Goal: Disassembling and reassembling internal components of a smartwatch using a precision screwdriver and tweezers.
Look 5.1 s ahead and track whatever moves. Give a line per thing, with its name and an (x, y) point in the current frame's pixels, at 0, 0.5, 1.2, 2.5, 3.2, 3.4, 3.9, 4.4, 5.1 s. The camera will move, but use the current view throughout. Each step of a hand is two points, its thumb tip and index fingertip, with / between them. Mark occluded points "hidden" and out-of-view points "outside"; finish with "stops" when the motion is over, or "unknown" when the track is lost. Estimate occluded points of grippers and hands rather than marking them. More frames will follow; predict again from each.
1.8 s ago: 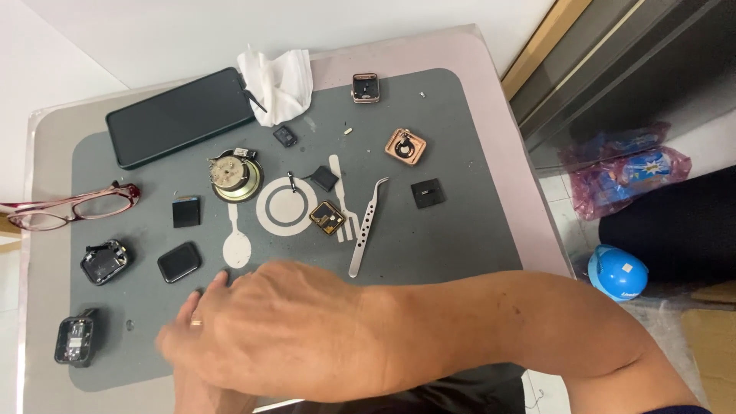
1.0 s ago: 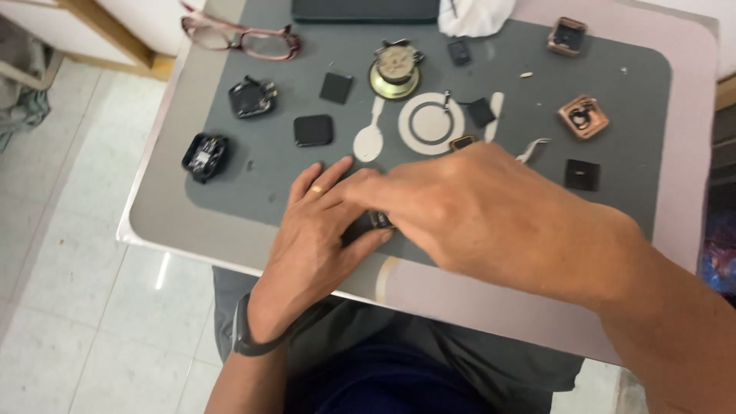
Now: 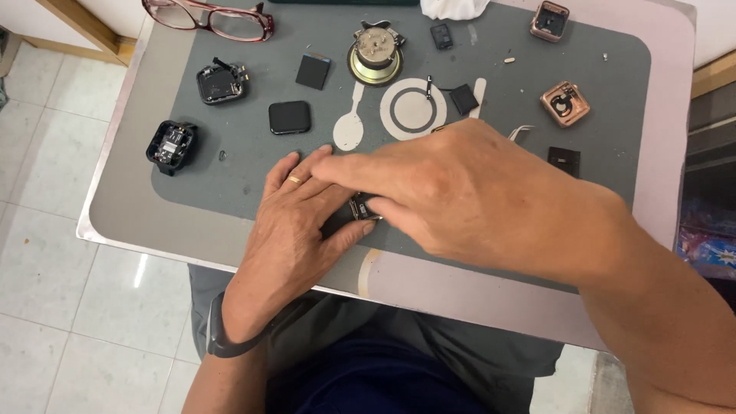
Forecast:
right hand: (383, 197)/(326, 170) (383, 201)/(316, 144) (391, 190)/(334, 184) (401, 196)/(330, 196) (368, 189)/(327, 179) (389, 187)/(323, 172) (375, 187)/(381, 187) (390, 190)/(334, 177) (377, 190)/(309, 174)

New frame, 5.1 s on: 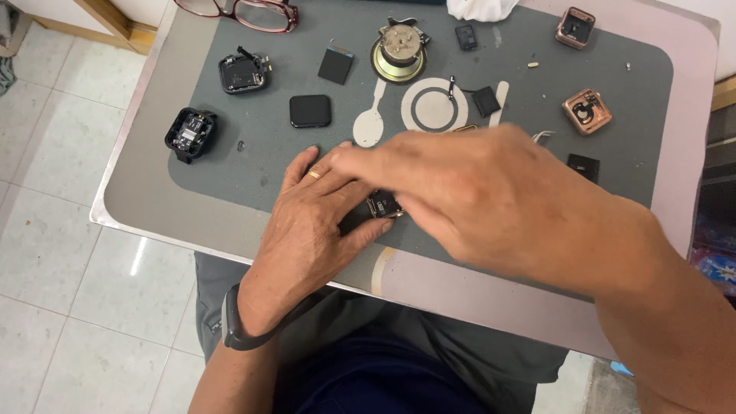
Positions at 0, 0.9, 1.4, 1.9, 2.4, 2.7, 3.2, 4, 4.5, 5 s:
precision screwdriver: hidden (448, 189) (409, 190) hidden hidden hidden hidden hidden hidden hidden
right hand: (404, 187)/(337, 167) (410, 186)/(457, 195) (409, 196)/(345, 145) (386, 188)/(347, 173) (390, 179)/(346, 155) (386, 163)/(387, 172) (411, 190)/(342, 171) (403, 184)/(366, 181) (393, 173)/(369, 166) (401, 194)/(351, 167)

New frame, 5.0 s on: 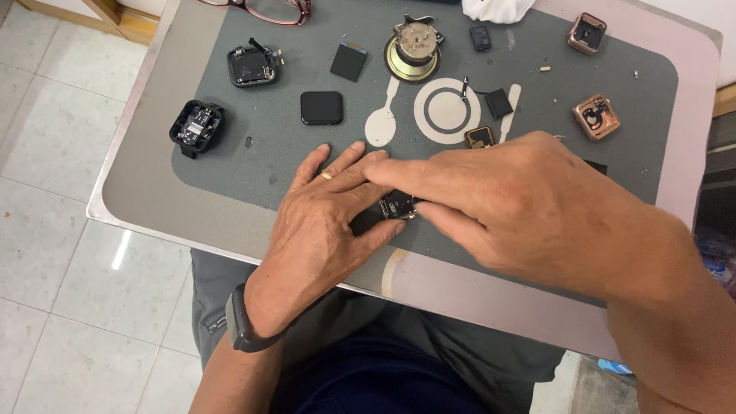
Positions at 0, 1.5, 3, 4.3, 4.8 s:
left hand: (398, 225)/(399, 177) (390, 224)/(388, 196) (401, 223)/(401, 182) stops
right hand: (423, 197)/(374, 167) (446, 191)/(432, 199) (440, 191)/(359, 158) (435, 193)/(364, 164) (414, 185)/(390, 170)

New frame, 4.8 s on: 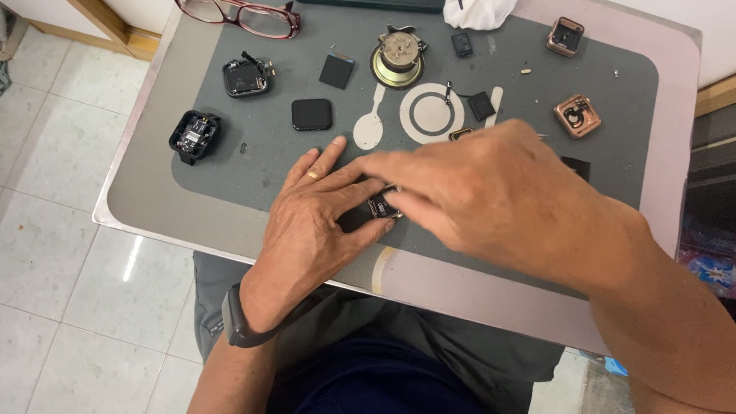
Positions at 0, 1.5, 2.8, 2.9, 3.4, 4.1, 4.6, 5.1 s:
right hand: (391, 183)/(367, 169) (418, 198)/(368, 182) (396, 181)/(350, 158) (407, 198)/(337, 178) (391, 169)/(364, 166) (391, 181)/(443, 197) (418, 194)/(346, 179) (404, 191)/(370, 168)

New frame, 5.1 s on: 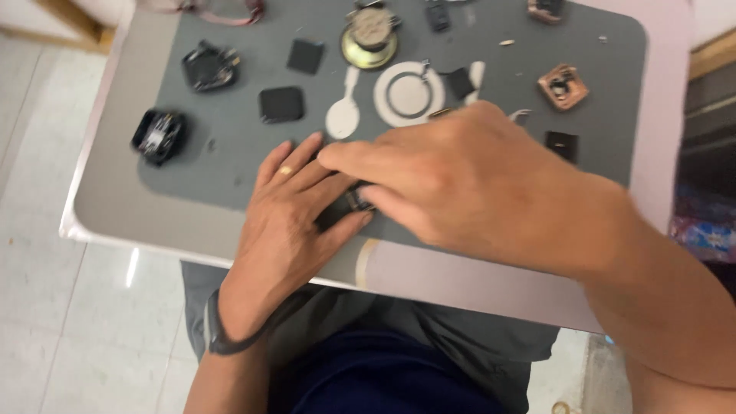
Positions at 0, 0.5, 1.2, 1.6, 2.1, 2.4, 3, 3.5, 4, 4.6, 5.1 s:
right hand: (374, 182)/(335, 160) (386, 160)/(330, 144) (381, 161)/(325, 148) (376, 185)/(303, 165) (363, 189)/(329, 158) (362, 188)/(316, 162) (385, 179)/(324, 170) (361, 175)/(329, 157) (378, 181)/(302, 169) (376, 172)/(322, 156) (366, 182)/(411, 201)

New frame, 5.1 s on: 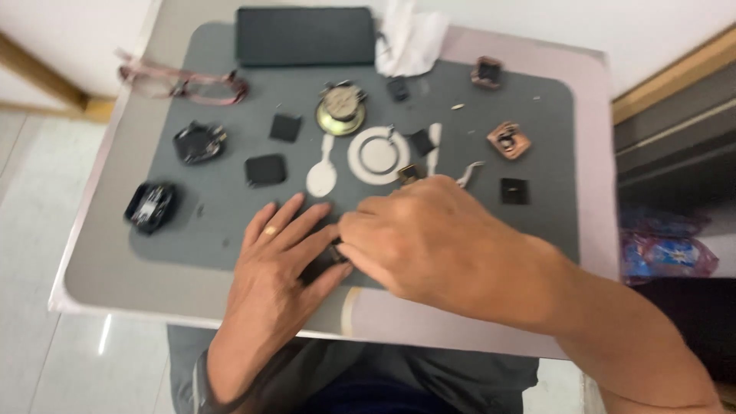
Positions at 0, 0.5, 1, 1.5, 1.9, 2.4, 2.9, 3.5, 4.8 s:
left hand: (346, 266)/(339, 229) (331, 256)/(341, 236) (335, 260)/(331, 227) (340, 260)/(334, 230) (339, 259)/(338, 229) (349, 264)/(336, 235) (342, 262)/(331, 239) stops
right hand: (345, 237)/(386, 251) (348, 261)/(307, 269) (356, 238)/(340, 244) (367, 249)/(315, 261) (362, 267)/(361, 289) (377, 243)/(328, 239) (395, 259)/(321, 270) (396, 255)/(299, 254) (373, 256)/(344, 275)

